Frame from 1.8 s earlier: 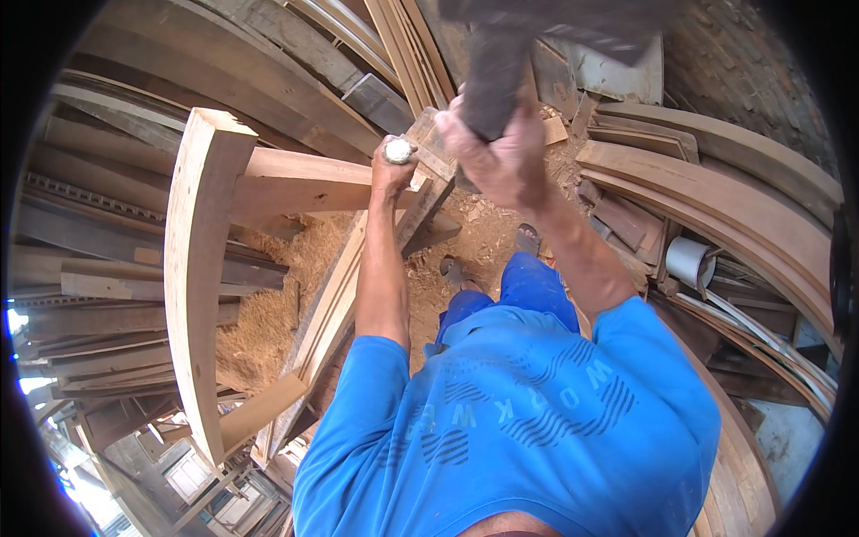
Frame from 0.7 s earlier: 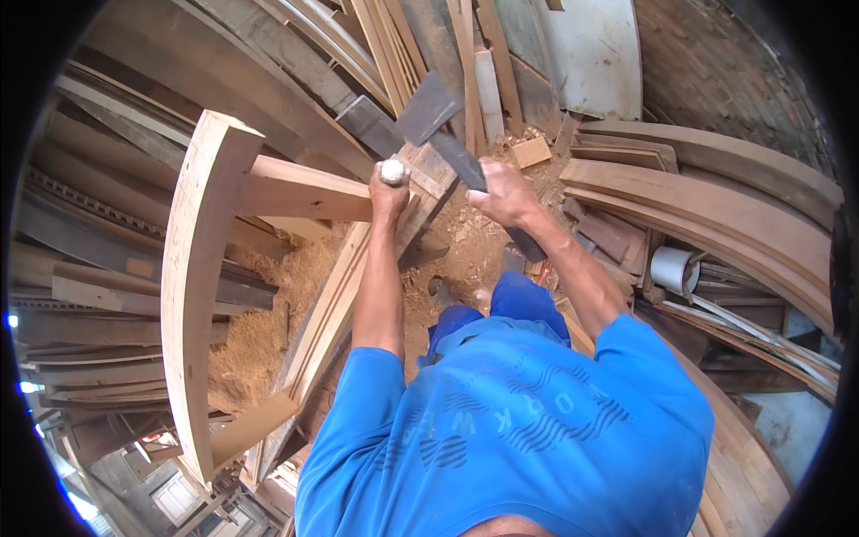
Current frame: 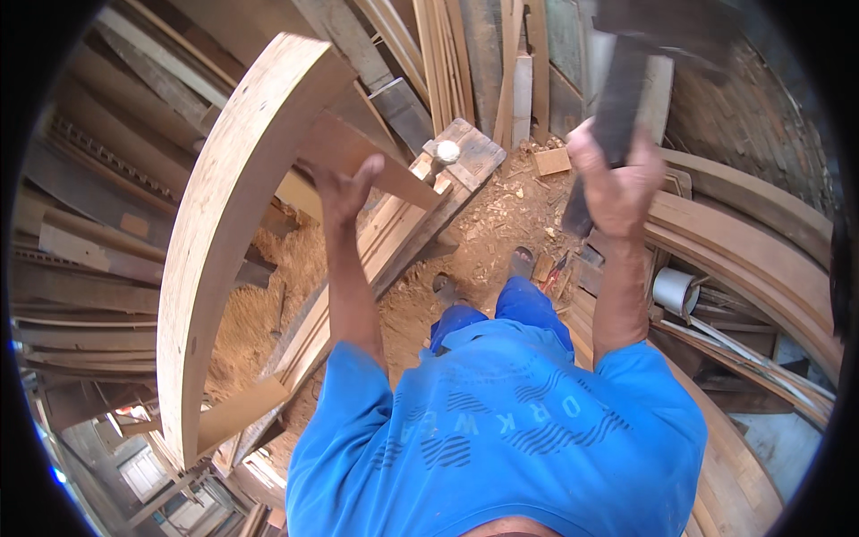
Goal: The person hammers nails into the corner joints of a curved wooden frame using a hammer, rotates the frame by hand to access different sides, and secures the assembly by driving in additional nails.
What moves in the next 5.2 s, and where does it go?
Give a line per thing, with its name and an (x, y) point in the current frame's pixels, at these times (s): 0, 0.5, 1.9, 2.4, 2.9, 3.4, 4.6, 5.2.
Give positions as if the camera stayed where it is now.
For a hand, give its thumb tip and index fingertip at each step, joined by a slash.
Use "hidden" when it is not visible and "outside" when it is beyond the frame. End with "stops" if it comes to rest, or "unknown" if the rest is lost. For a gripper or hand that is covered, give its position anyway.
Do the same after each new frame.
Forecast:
dark axe-shaped hammer: (623, 87) (508, 155) (519, 185) (566, 145) (628, 99) (506, 172) (467, 218) (467, 218)
wooden frame: (221, 215) (215, 235) (215, 204) (217, 203) (217, 209) (222, 205) (192, 293) (210, 309)
left hand: (381, 159)/(310, 133) (386, 139)/(319, 113) (432, 213)/(421, 203) (434, 205)/(424, 197) (431, 207)/(423, 199) (431, 207)/(425, 197) (407, 304)/(391, 284) (395, 319)/(389, 315)
right hand: (581, 134)/(593, 130) (513, 192)/(521, 184) (515, 226)/(522, 222) (514, 167)/(527, 169) (559, 124)/(576, 117) (505, 207)/(513, 206) (320, 40)/(319, 16) (381, 16)/outside

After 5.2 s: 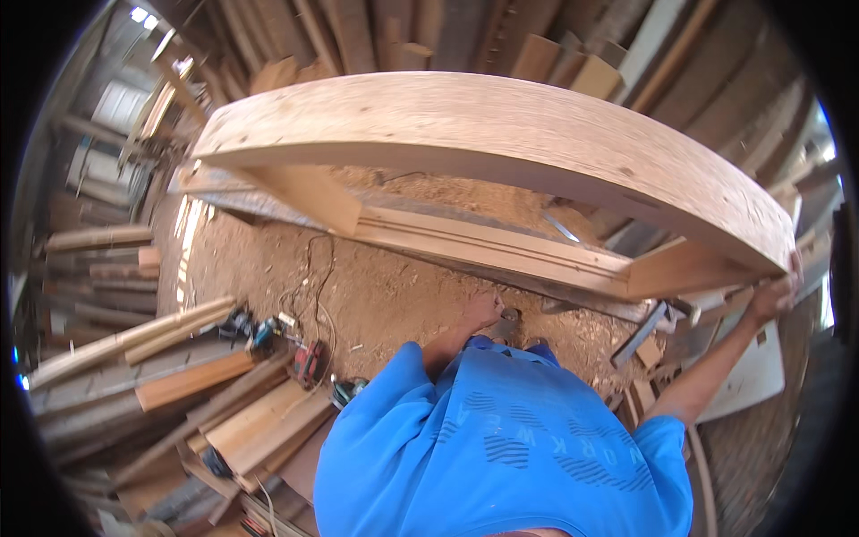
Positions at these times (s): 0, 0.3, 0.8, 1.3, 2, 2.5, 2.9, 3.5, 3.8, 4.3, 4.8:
wooden frame: (490, 128) (488, 123) (483, 128) (522, 186) (530, 113) (526, 113) (537, 138) (474, 155) (458, 116) (457, 83) (439, 97)
chisel with pale-topped handle: (682, 309) (682, 309) (682, 309) (673, 325) (674, 314) (675, 314) (675, 319) (668, 317) (663, 315) (654, 312) (653, 311)
left hand: (501, 311)/(496, 301) (496, 305)/(494, 308) (467, 284)/(469, 292) (439, 257)/(448, 265) (445, 247)/(449, 249) (444, 248)/(448, 247) (444, 249)/(455, 255) (452, 255)/(461, 257) (454, 256)/(457, 256) (458, 258)/(454, 256) (474, 288)/(465, 262)
right hand: (793, 274)/(794, 249) (786, 274)/(782, 253) (717, 245)/(735, 246) (713, 281)/(725, 280) (712, 230)/(732, 238) (710, 233)/(731, 236) (714, 260)/(736, 255) (595, 171)/(606, 101) (580, 112)/(594, 83) (550, 103)/(561, 57) (484, 95)/(496, 50)

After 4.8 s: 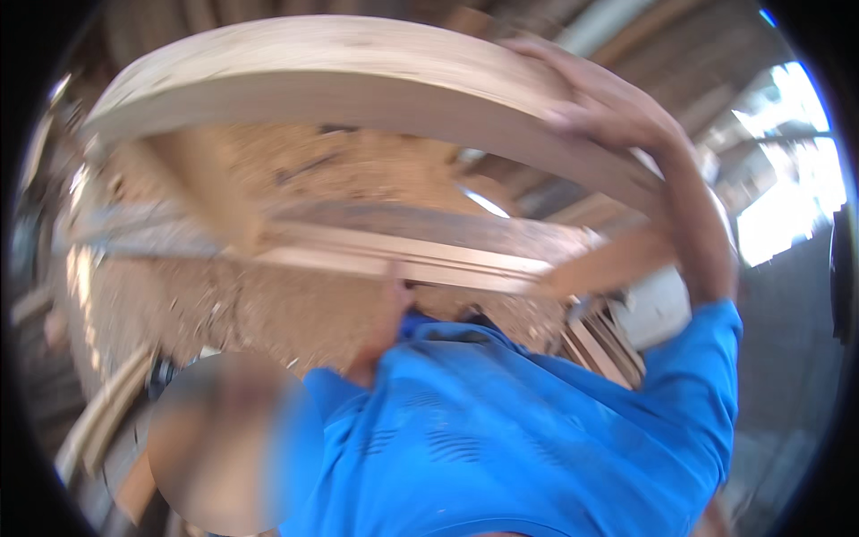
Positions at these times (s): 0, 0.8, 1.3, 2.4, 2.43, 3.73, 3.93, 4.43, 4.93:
wooden frame: (389, 81) (426, 97) (438, 81) (398, 122) (395, 122) (399, 239) (305, 217) (458, 263) (461, 131)
chisel with pale-topped handle: (623, 306) (621, 303) hidden hidden hidden (377, 321) (269, 318) hidden hidden
left hand: (415, 282)/(401, 257) (384, 258)/(390, 256) (377, 266)/(382, 267) (383, 263)/(393, 267) (383, 259)/(393, 261) unknown
right hand: (543, 129)/(520, 50) (494, 140)/(492, 51) (498, 135)/(494, 44) (467, 107)/(483, 94) (458, 106)/(478, 106) (793, 163)/(777, 154) (729, 199)/(722, 179) (525, 250)/(508, 243) (500, 293)/(487, 288)

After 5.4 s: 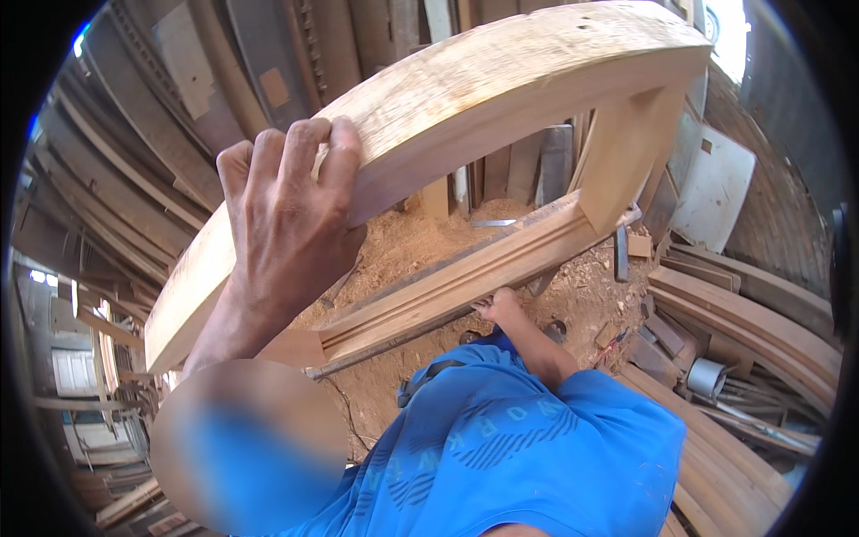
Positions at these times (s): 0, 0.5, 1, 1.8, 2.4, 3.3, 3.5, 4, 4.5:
wooden frame: (423, 128) (443, 139) (348, 191) (291, 224) (315, 205) (450, 164) (450, 164) (450, 164) hidden
left hand: (340, 202)/(352, 132) (395, 182)/(406, 129) (421, 208)/(379, 141) (191, 358)/(145, 339) (174, 353)/(150, 347) (420, 367)/(430, 356) (427, 359)/(435, 350) (460, 398)/(473, 389) outside
right hand: (494, 281)/(478, 281) (522, 257)/(514, 265) (552, 259)/(550, 266) (504, 310)/(503, 314) (496, 323)/(493, 329) (414, 471)/(408, 468) (410, 467)/(406, 464) (426, 536)/(422, 531) outside

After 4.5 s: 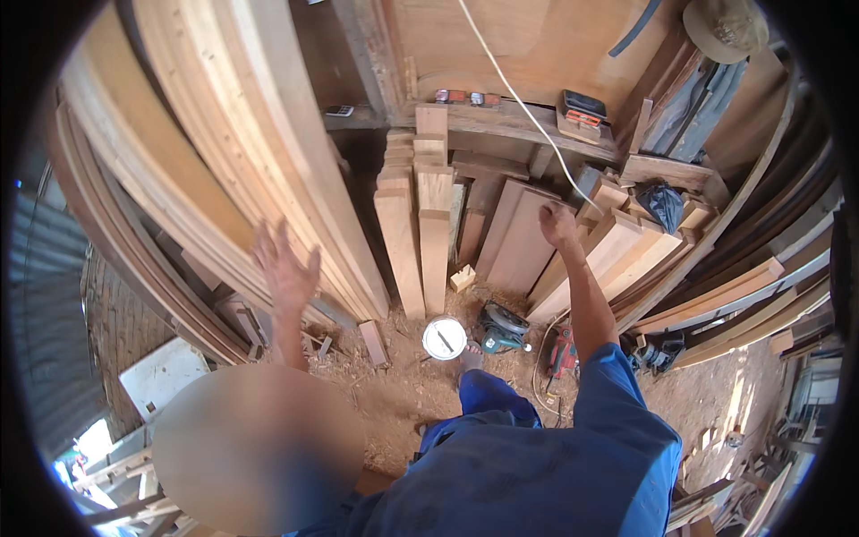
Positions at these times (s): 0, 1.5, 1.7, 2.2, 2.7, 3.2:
small bunch of nails: hidden hidden (583, 97) (510, 107) (487, 123) (481, 121)
right hand: (543, 208)/(544, 210) (590, 112)/(589, 109) (591, 108)/(593, 104) (514, 121)/(509, 111) (492, 132)/(487, 125) (492, 127)/(489, 119)

